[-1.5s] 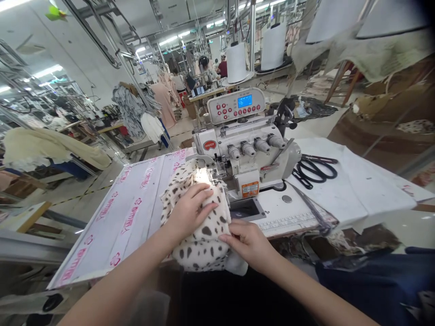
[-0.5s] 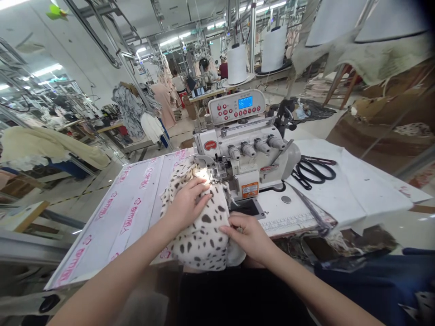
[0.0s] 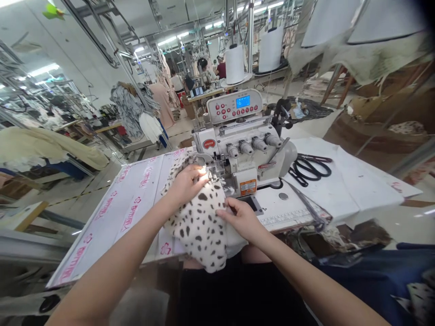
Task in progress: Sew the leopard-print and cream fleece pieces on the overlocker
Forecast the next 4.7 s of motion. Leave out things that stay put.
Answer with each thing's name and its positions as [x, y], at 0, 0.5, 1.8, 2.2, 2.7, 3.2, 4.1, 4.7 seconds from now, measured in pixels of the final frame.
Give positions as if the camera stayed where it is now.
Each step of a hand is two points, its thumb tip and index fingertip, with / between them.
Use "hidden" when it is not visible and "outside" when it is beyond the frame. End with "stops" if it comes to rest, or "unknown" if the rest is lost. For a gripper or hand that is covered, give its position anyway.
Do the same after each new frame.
leopard-print and cream fleece piece: [201, 219] [200, 220] [203, 226] [204, 224] [201, 218] [201, 212] [180, 226] [179, 226]
left hand: [208, 178]/[206, 178] [221, 316]/[213, 282] [250, 323]/[264, 319] [202, 187]/[205, 184] [205, 183]/[206, 184] [191, 185]/[196, 179] [200, 304]/[212, 303] [201, 305]/[212, 304]
right hand: [219, 214]/[227, 217] [228, 285]/[227, 263] [224, 213]/[229, 216] [224, 218]/[239, 226] [222, 211]/[237, 220] [215, 233]/[215, 234] [228, 308]/[213, 320] [226, 293]/[221, 301]

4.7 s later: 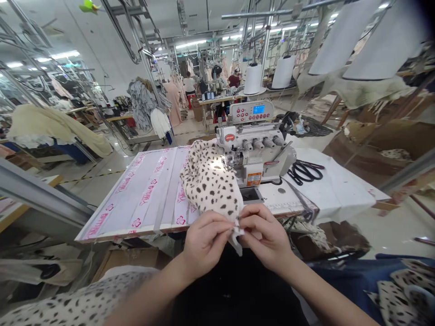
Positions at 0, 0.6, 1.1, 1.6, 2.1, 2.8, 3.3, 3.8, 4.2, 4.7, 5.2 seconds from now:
leopard-print and cream fleece piece: [211, 186] [211, 183] [218, 188] [213, 189] [210, 180] [208, 165] [203, 162] [199, 160] stops
right hand: [242, 229]/[239, 232] [242, 226]/[234, 226] [251, 232]/[239, 238] [249, 230]/[244, 241] [245, 211]/[238, 220] [239, 187]/[232, 190] [237, 179]/[232, 179] [238, 181]/[232, 178] [237, 182]/[235, 173] [238, 180]/[235, 180] [237, 178]/[237, 180]

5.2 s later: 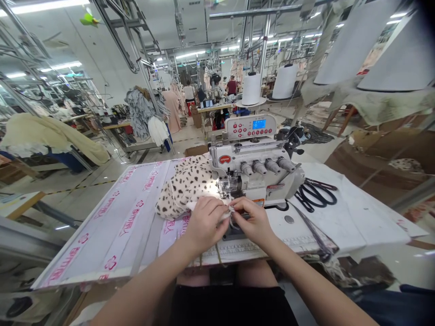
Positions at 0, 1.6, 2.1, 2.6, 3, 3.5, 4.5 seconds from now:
leopard-print and cream fleece piece: [188, 186] [178, 180] [171, 192] [124, 260] [135, 246] [108, 251] [97, 282]
left hand: [228, 218]/[229, 211] [210, 180]/[216, 181] [161, 192]/[169, 187] unknown
right hand: [235, 212]/[235, 215] [251, 227]/[246, 227] [249, 233]/[245, 234] [174, 274]/[173, 259] [163, 272]/[162, 253] [161, 215]/[160, 213] [65, 325]/[89, 289]

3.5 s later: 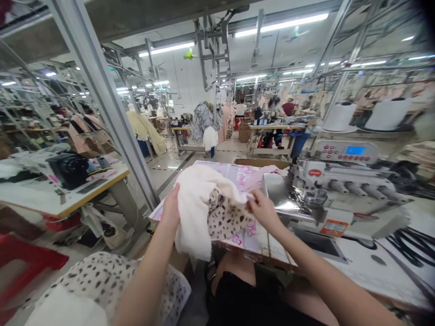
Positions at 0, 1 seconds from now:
leopard-print and cream fleece piece: [209, 208] [193, 228]
left hand: [182, 184]/[189, 184] [167, 233]/[174, 228]
right hand: [248, 198]/[244, 197] [187, 241]/[190, 229]

